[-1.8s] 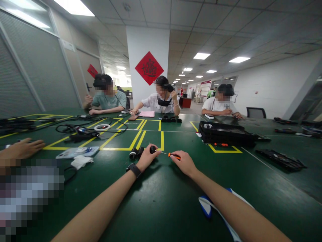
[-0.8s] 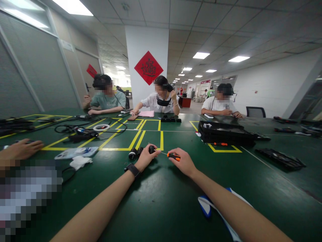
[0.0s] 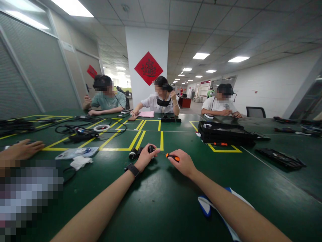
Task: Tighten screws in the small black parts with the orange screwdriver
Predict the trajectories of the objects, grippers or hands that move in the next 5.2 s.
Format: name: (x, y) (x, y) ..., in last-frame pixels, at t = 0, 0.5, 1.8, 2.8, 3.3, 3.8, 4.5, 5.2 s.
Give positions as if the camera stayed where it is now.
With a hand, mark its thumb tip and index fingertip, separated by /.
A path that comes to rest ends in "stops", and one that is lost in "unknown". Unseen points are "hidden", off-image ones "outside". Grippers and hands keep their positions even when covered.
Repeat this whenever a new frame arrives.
left hand: (160, 150)/(157, 148) (160, 150)/(157, 148) (160, 151)/(157, 149) (155, 145)/(159, 149) (156, 146)/(159, 150) (153, 144)/(157, 148) (153, 144)/(157, 148) (159, 151)/(158, 150)

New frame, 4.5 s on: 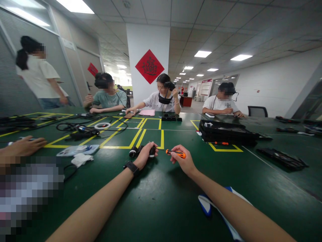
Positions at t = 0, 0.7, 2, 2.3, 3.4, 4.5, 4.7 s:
left hand: (153, 143)/(158, 147) (159, 149)/(159, 148) stops
right hand: (173, 153)/(173, 152) (171, 158)/(168, 157) (171, 157)/(170, 157) stops

